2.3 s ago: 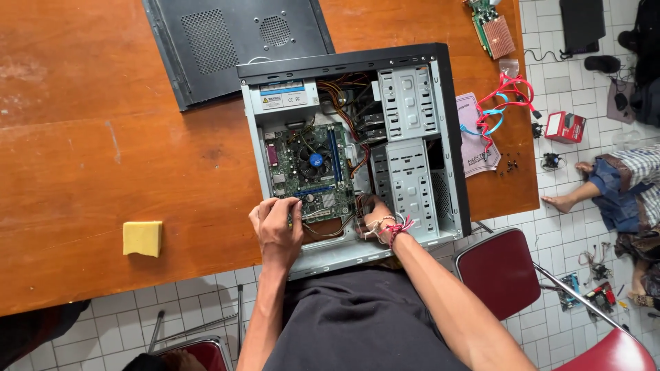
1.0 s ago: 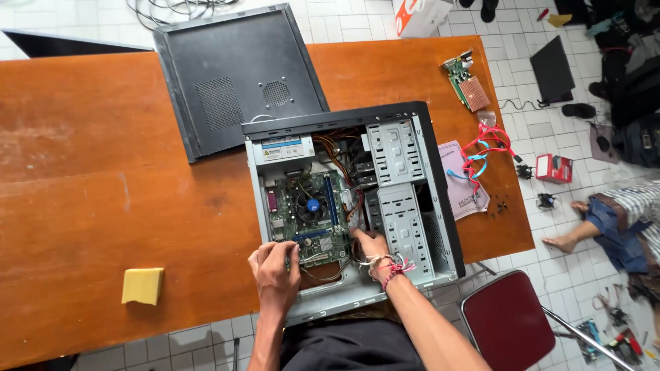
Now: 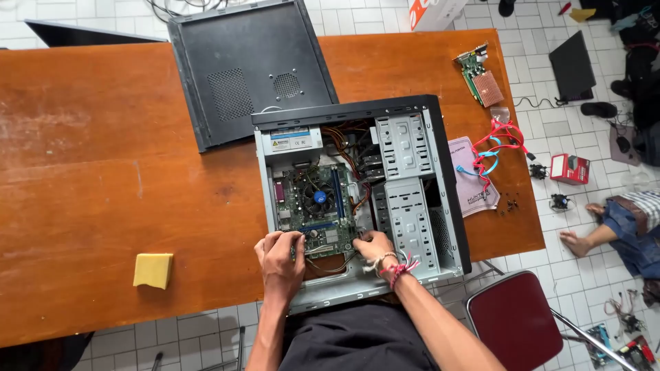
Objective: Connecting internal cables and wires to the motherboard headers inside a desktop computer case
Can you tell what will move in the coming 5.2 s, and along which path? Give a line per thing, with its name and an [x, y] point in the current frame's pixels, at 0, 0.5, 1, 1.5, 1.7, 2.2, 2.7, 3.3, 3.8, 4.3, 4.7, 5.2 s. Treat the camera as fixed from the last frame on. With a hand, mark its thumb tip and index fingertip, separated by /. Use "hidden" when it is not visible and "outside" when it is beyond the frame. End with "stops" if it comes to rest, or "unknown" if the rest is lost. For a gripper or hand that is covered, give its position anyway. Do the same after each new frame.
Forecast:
thin white wire with small plug: [321, 247] [324, 248] [321, 246] [319, 245] [320, 244] [322, 243] [320, 243] [320, 248] [336, 272] [336, 273] [331, 277] [331, 277]
multicolored cable with black header connector: [353, 250] [362, 247] [360, 255] [336, 260] [334, 263] [337, 266] [331, 266] [338, 257] [357, 234] [354, 236] [340, 247] [323, 252]
left hand: [301, 238]/[302, 238] [302, 237]/[303, 237] [301, 237]/[301, 236] [300, 237]/[301, 237] [300, 236]/[301, 236] [300, 235]/[302, 236] [299, 235]/[301, 236] [303, 237]/[304, 223] [312, 280]/[323, 273] [312, 276]/[322, 268] [310, 291]/[318, 289] [310, 292]/[312, 298]
right hand: [352, 243]/[357, 245] [352, 239]/[361, 260] [364, 251]/[358, 259] [333, 263]/[327, 262] [328, 266]/[327, 269] [332, 258]/[325, 265] [331, 268]/[325, 261] [340, 246]/[331, 243] [362, 221]/[349, 229] [358, 229]/[338, 231] [340, 240]/[323, 249] [321, 246]/[312, 258]

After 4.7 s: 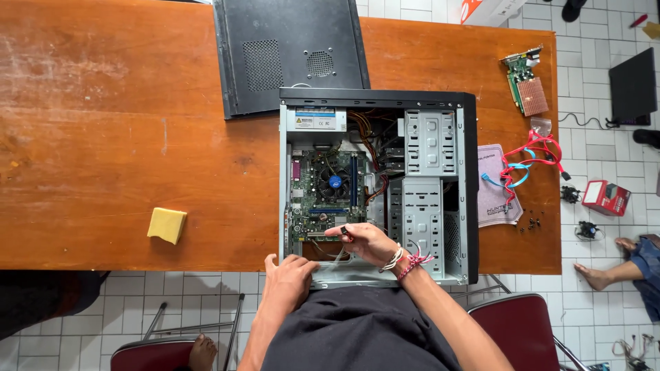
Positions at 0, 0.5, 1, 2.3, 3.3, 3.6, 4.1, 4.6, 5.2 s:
multicolored cable with black header connector: [344, 234] [327, 236] [325, 235] [329, 211] [339, 215] [327, 226] [314, 233] stops
left hand: [309, 271]/[317, 271] [309, 272]/[309, 279] [311, 270]/[306, 277] [310, 270]/[306, 276] [309, 270]/[306, 276] [310, 270]/[305, 275] [282, 278]/[287, 270] [247, 278]/[249, 266] [251, 278]/[248, 265]
right hand: [346, 226]/[327, 233] [327, 229]/[316, 240] [324, 229]/[319, 240] [327, 216]/[327, 206] [334, 213]/[334, 213] [327, 224]/[324, 223] [314, 234]/[311, 231] [317, 227]/[312, 225] [320, 233]/[313, 228]

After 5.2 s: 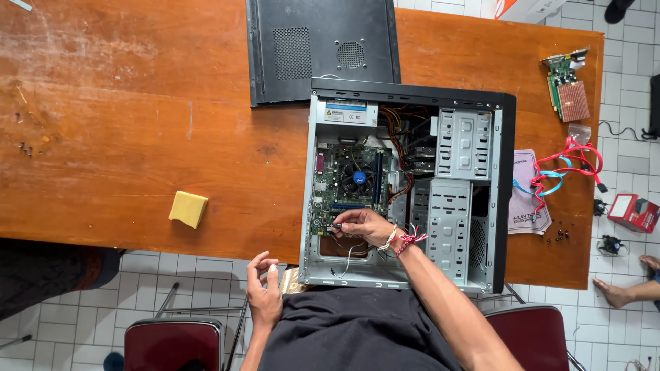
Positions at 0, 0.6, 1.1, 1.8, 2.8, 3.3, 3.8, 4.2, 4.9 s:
multicolored cable with black header connector: [336, 228] [325, 229] [322, 228] [322, 224] [327, 221] [324, 223] stops
left hand: [271, 268]/[268, 255] [272, 269]/[268, 256] [271, 269]/[267, 256] [271, 269]/[267, 256] [273, 269]/[267, 254] [273, 269]/[267, 255] [291, 266]/[282, 250] [306, 253]/[301, 228] [305, 254]/[301, 227]
right hand: [342, 229]/[335, 224] [329, 232]/[318, 231] [328, 230]/[317, 233] [333, 227]/[319, 216] [328, 230]/[324, 216] [328, 234]/[322, 221] [331, 235]/[320, 220] [334, 234]/[320, 222] [328, 236]/[318, 221]

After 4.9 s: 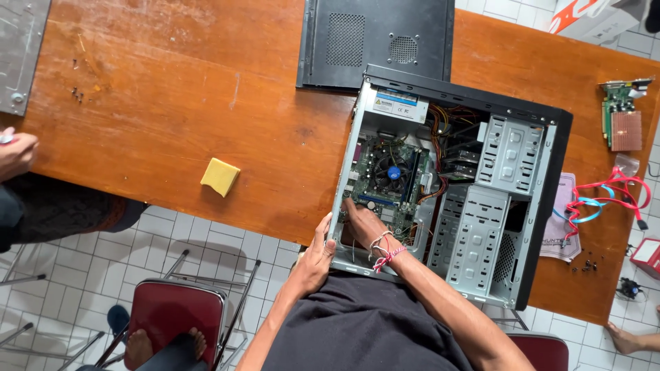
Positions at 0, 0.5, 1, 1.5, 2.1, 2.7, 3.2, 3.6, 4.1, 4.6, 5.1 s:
thin white wire with small plug: [353, 254] [353, 254] [353, 254] [353, 254] [353, 254] hidden hidden hidden [403, 222] [402, 221] [399, 227]
left hand: [335, 235]/[332, 210] [335, 235]/[332, 210] [335, 237]/[331, 212] [336, 235]/[331, 210] [336, 238]/[330, 211] [383, 237]/[383, 228] [382, 242]/[375, 241] [382, 238]/[380, 237] [378, 228]/[379, 225] [378, 220]/[383, 217] [383, 215]/[388, 211]
right hand: [352, 225]/[344, 209] [351, 225]/[345, 209] [350, 229]/[345, 219] [346, 226]/[341, 221] [365, 228]/[367, 224] [407, 228]/[401, 226] [416, 233]/[412, 228] [413, 234]/[417, 232] [426, 233]/[423, 234] [420, 232]/[418, 228] [411, 223]/[416, 213]

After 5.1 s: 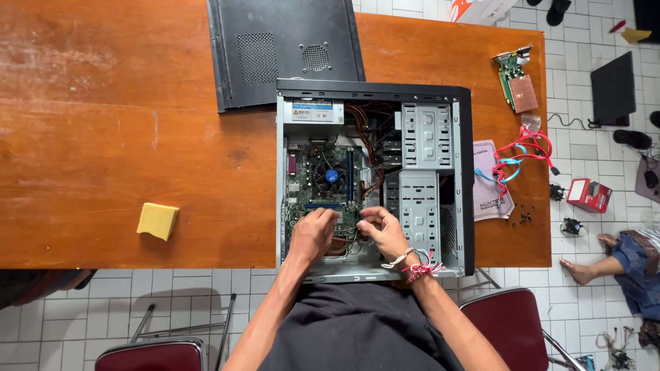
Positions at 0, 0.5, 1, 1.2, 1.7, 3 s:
thin white wire with small plug: [348, 231] [333, 238] hidden hidden hidden hidden
left hand: [332, 222]/[335, 218] [306, 228]/[310, 215] [344, 247]/[355, 235] [349, 251]/[359, 238] [341, 252]/[338, 253] [344, 248]/[339, 251]
right hand: [360, 223]/[362, 213] [367, 227]/[365, 218] [374, 258]/[369, 254] [374, 262]/[373, 259] [372, 250]/[372, 241] [360, 229]/[365, 220]

